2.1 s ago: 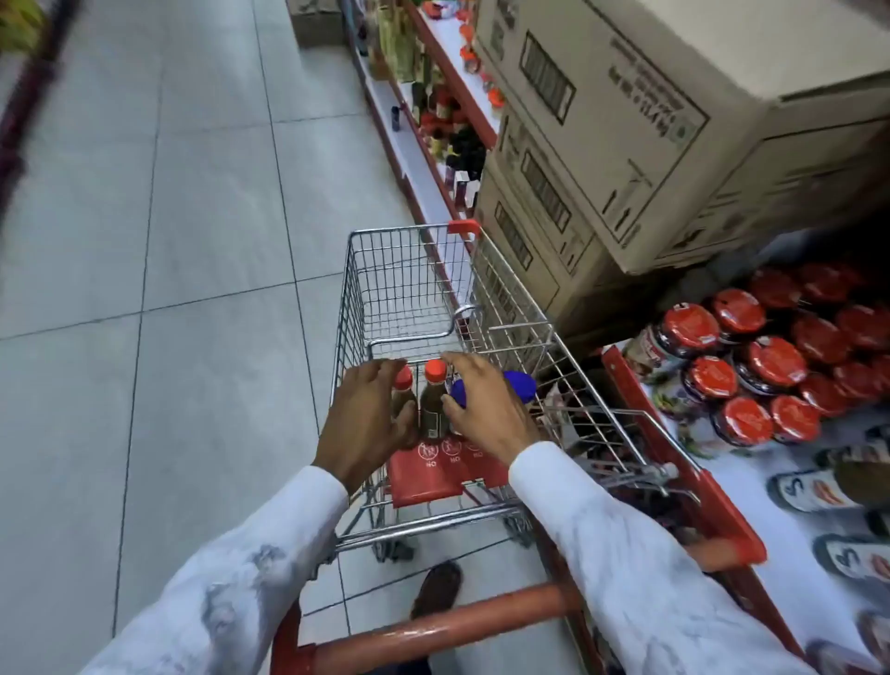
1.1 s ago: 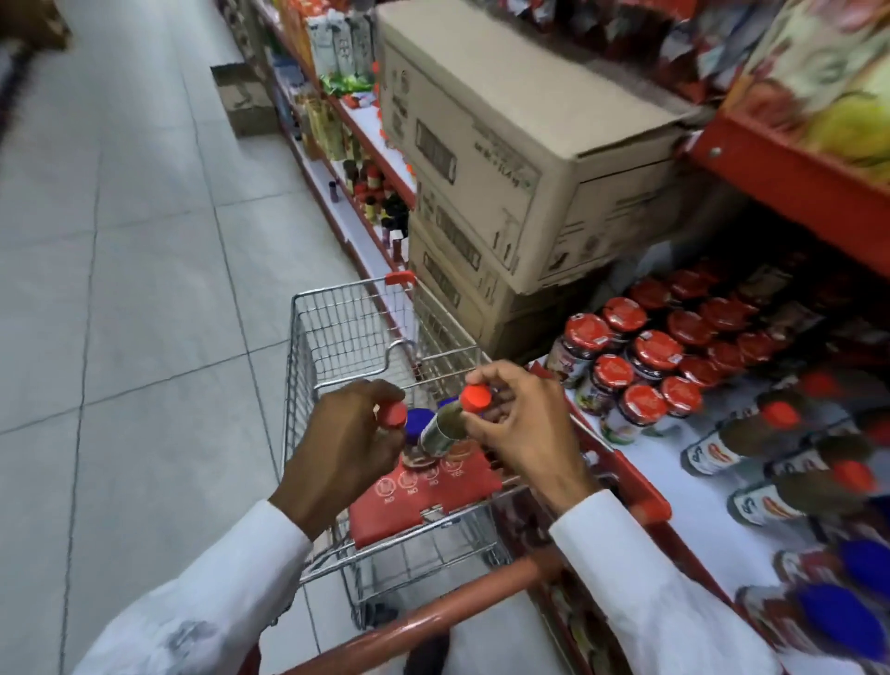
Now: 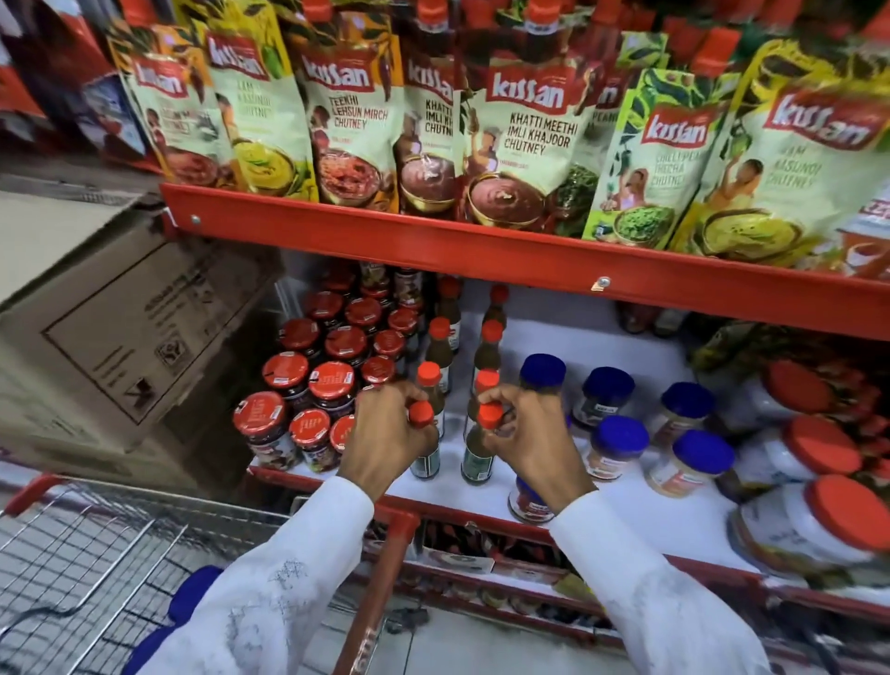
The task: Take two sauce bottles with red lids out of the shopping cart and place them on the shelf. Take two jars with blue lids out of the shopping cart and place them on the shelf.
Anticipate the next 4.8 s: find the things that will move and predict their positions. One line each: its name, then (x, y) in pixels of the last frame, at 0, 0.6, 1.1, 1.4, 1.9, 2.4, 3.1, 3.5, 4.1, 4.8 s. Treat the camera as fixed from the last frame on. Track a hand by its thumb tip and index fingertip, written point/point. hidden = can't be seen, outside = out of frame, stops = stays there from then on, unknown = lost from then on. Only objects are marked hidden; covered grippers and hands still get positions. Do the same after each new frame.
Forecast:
jar with blue lid: (147, 654) (147, 654) (147, 654) (147, 654) (169, 666) (159, 654) (536, 492) (651, 498) (626, 494) (631, 493)
jar with blue lid and orange label: (196, 597) (196, 597) (196, 597) (196, 597) (217, 598) (210, 574) (677, 497) (765, 517) (701, 507) (695, 509)
left hand: (429, 429)/(430, 405) (424, 430)/(418, 397) (183, 635)/(149, 597) outside outside (190, 671)/(136, 644) (549, 549)/(534, 474) (666, 529)/(651, 481) (634, 522)/(620, 475) (484, 456)/(469, 398)
right hand: (490, 441)/(479, 403) (475, 437)/(468, 398) (270, 558)/(241, 504) (241, 603)/(226, 567) (218, 634)/(214, 583) (212, 610)/(208, 553) (669, 544)/(672, 463) (757, 539)/(764, 483) (699, 538)/(711, 493) (553, 460)/(552, 392)

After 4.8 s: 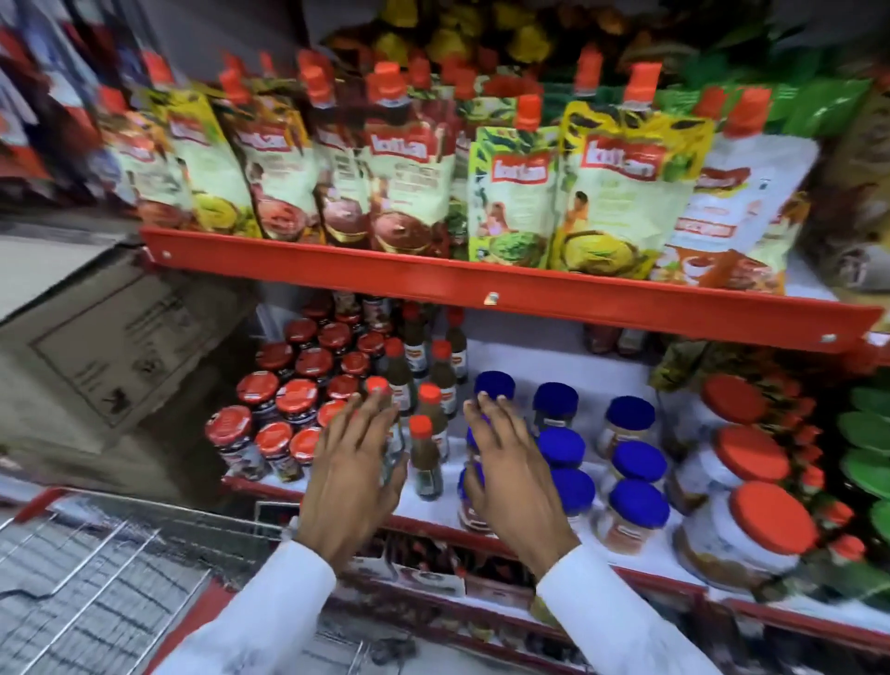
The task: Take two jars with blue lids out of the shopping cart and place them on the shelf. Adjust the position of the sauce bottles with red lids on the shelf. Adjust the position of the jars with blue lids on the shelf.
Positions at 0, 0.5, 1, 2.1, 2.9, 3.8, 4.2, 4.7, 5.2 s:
green sauce bottle with red lid: (392, 448) (373, 450) (371, 453) (368, 456) (364, 458) (359, 461) (370, 467) stops
jar with blue lid and orange label: (631, 516) (631, 516) (631, 516) (631, 516) (631, 516) (631, 516) (631, 516) (653, 512) (648, 510)
left hand: (404, 455)/(393, 403) (369, 427)/(371, 409) (357, 439)/(374, 407) (359, 446)/(375, 418) (357, 442)/(370, 417) (356, 445)/(369, 422) (386, 437)/(386, 419) (542, 502)/(533, 482) (546, 518)/(552, 496)
right hand: (472, 461)/(471, 399) (403, 429)/(410, 417) (421, 453)/(409, 419) (408, 457)/(411, 426) (410, 459)/(408, 425) (409, 460)/(407, 427) (474, 479)/(475, 441) (592, 513)/(575, 483) (581, 524)/(573, 488)

